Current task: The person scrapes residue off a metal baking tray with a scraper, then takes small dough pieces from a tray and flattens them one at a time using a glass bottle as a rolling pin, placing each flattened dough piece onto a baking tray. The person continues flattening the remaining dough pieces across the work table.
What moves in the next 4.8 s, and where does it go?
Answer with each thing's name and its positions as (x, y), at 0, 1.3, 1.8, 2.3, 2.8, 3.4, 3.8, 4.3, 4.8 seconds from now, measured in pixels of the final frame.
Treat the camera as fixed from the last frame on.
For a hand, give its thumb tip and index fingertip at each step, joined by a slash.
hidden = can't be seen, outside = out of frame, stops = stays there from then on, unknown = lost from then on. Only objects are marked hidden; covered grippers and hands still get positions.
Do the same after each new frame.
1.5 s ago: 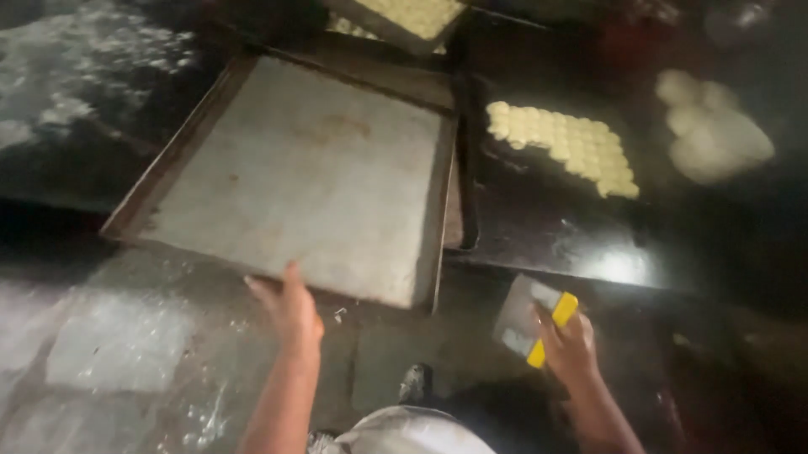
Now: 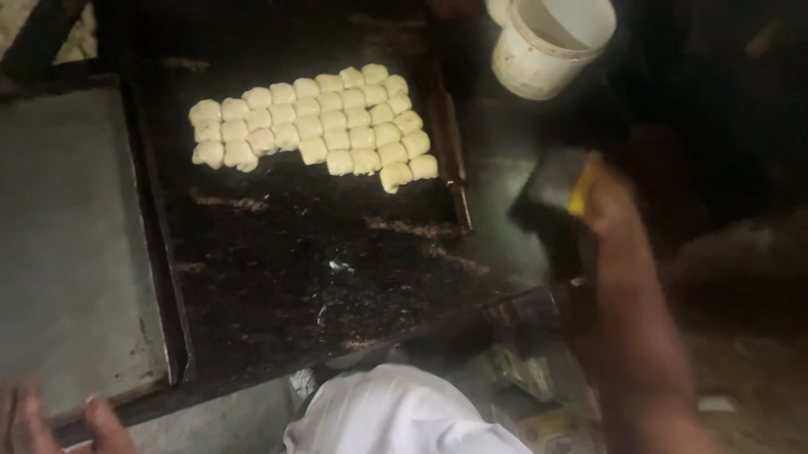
metal baking tray: (57, 246) hidden hidden hidden hidden hidden hidden hidden outside
scraper with yellow handle: (564, 187) (588, 74) stops
brown cloth rag: hidden (731, 276) (731, 276) (731, 276) (731, 276) (731, 276) (731, 276) (647, 314) (725, 309)
left hand: (91, 389)/(30, 383) (632, 320)/(659, 280) (629, 383)/(642, 333) (661, 310)/(658, 312) (603, 324)/(629, 280) (645, 372)/(675, 359) (723, 216)/(727, 167) (663, 269)/(678, 254) (691, 326)/(727, 249)
right hand: (594, 162)/(587, 166) (632, 349)/(619, 299) (672, 323)/(643, 325) (637, 322)/(601, 301) (613, 337)/(639, 323) (655, 319)/(647, 300) (679, 313)/(637, 281) (614, 330)/(625, 325) (685, 327)/(685, 284)

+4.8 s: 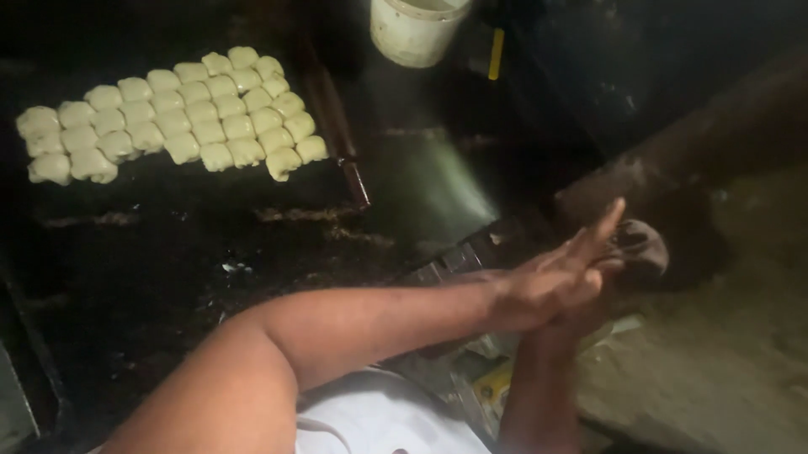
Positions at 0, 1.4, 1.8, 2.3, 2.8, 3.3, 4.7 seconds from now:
brown cloth rag: (612, 259) (502, 212) (358, 295) (136, 416) (104, 268) (137, 431) hidden
dark brown rolling pin: (333, 124) (333, 124) (333, 124) (333, 124) (333, 124) (333, 124) (452, 201)
left hand: (595, 276)/(617, 201) (436, 339)/(444, 318) (125, 369)/(119, 337) outside outside outside (234, 346)/(219, 318)
right hand: (600, 274)/(596, 235) (505, 197)/(514, 191) (421, 287)/(418, 255) (162, 427)/(127, 420) (163, 270)/(140, 239) (244, 406)/(198, 421) (529, 219)/(517, 206)

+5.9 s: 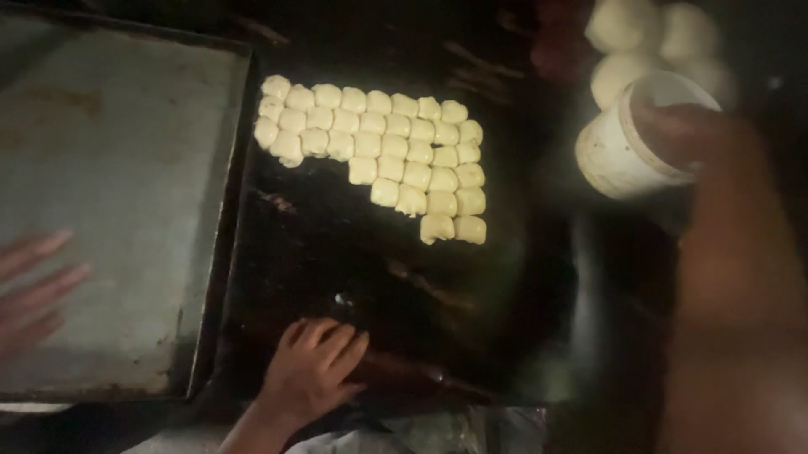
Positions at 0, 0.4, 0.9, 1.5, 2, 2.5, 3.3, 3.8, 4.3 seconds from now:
dark brown rolling pin: (372, 363) (355, 391) (375, 385) (377, 403) outside (325, 388) (446, 422) (481, 413) outside
small dough piece: hidden hidden hidden hidden (446, 226) (597, 368) (494, 375) (490, 370) (496, 386)
left hand: (361, 392)/(369, 335) (369, 382)/(365, 330) (333, 131)/(339, 133) (253, 150)/(322, 152) (361, 385)/(351, 337) (391, 356)/(382, 316) (405, 359)/(390, 320) (446, 362)/(439, 316) outside/(380, 421)
right hand: (648, 118)/(659, 103) (625, 166)/(651, 136) (546, 205)/(574, 170) (384, 166)/(377, 129) (439, 247)/(432, 233) (591, 396)/(634, 345) (488, 413)/(504, 370) (572, 343)/(570, 327) (519, 376)/(521, 362)

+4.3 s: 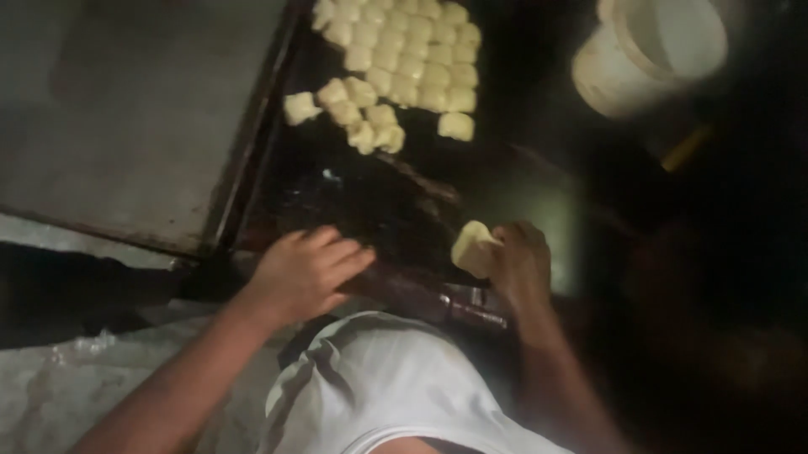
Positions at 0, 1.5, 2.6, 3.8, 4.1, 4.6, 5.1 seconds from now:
dark brown rolling pin: (379, 285) (123, 230) (451, 219) (65, 273) (109, 270) (179, 241) (152, 277)
white plastic bucket: (648, 53) (648, 53) (648, 53) (648, 53) (648, 53) (675, 39) outside
small dough piece: (475, 248) (194, 265) stops
small dough piece: (390, 137) (417, 147) (471, 255) (266, 197) (216, 189) stops
left hand: (346, 300)/(368, 253) (138, 272)/(74, 252) (446, 219)/(432, 186) (82, 310)/(8, 300) (113, 319)/(52, 319) (173, 282)/(118, 262) (142, 318)/(87, 285)
right hand: (496, 249)/(500, 238) (420, 165)/(412, 146) (559, 223)/(555, 215) (298, 230)/(279, 215) (344, 220)/(320, 219) (670, 86)/(697, 68) outside

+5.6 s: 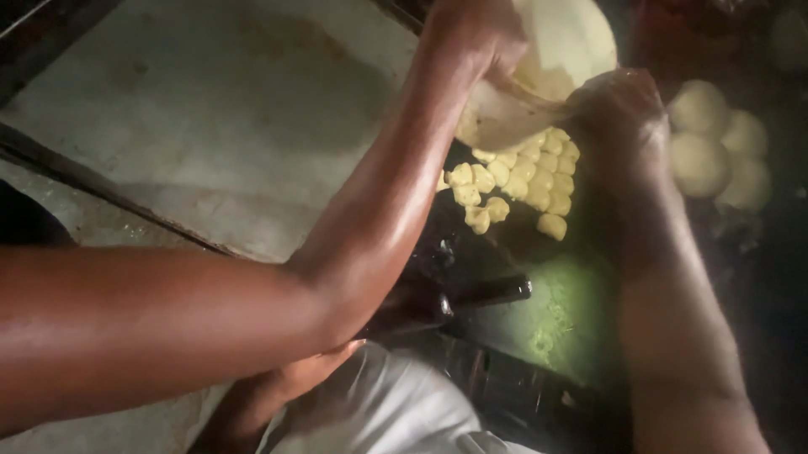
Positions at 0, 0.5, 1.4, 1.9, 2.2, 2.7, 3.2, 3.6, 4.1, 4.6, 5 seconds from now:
dark brown rolling pin: (398, 310) (451, 305) (571, 281) (556, 300) (545, 316) (408, 229) (353, 239) (420, 216) (564, 229) (569, 278) (547, 308)
white plastic bucket: (537, 69) (559, 25) stops
small dough piece: (496, 209) (537, 212) (688, 316) (688, 316) (631, 314) (550, 294) (480, 170) stops
small dough piece: (477, 219) (477, 219) (477, 219) (477, 219) (477, 219) (477, 219) (477, 219) (584, 249) (576, 315) (576, 303) (576, 303)
left hand: (357, 340)/(334, 291) (420, 323)/(418, 280) (556, 284)/(570, 250) (550, 296)/(559, 261) (513, 322)/(546, 295) (407, 268)/(383, 237) (351, 274)/(320, 247) (408, 251)/(388, 219) (531, 253)/(539, 218) (573, 273)/(562, 246) (528, 317)/(554, 285)
right hand: (563, 114)/(573, 115) (541, 216)/(540, 196) (624, 346)/(619, 323) (630, 320)/(626, 311) (589, 308)/(593, 298) (549, 280)/(548, 264) (505, 221)/(501, 208) (585, 259)/(615, 237) (551, 341)/(582, 306) (645, 299)/(643, 290) (618, 332)/(611, 324)

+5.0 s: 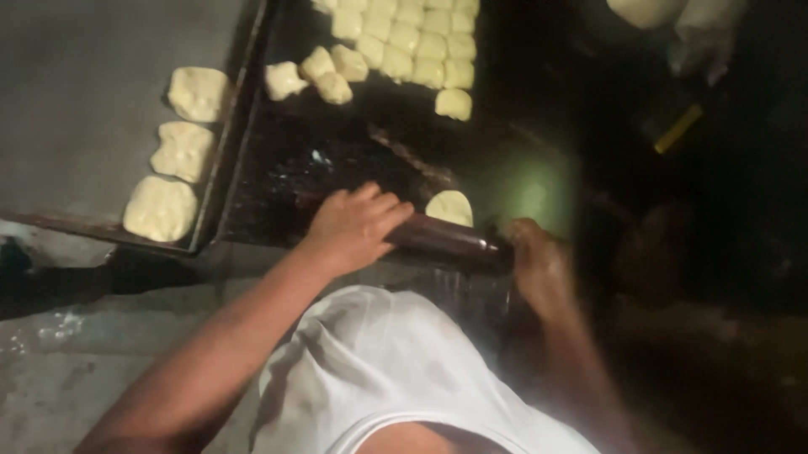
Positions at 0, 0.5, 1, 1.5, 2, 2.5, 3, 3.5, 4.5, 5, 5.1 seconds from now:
dark brown rolling pin: (423, 233) (267, 269) (133, 297) (65, 263) (165, 211) (298, 157) (393, 209) (384, 196) (43, 252) outside outside
small dough piece: (449, 211) (432, 225) (229, 77) (199, 61) stops
small dough piece: (333, 88) (333, 88) (333, 88) (333, 88) (386, 125) (381, 146) (374, 182) (374, 182) outside (65, 28) (25, 43)
left hand: (393, 252)/(410, 207) (235, 305)/(216, 247) (117, 338)/(62, 291) (57, 305)/outside (157, 249)/(102, 219) (277, 199)/(242, 155) (372, 216)/(368, 175) (346, 214)/(356, 170) (42, 288)/outside outside outside
right hand: (521, 232)/(514, 225) (438, 223)/(436, 213) (238, 102)/(233, 91) (215, 65)/(205, 55) (365, 130)/(369, 113) (417, 242)/(424, 192) (496, 191)/(494, 191) (477, 187)/(472, 181) (201, 19)/(195, 10) outside outside

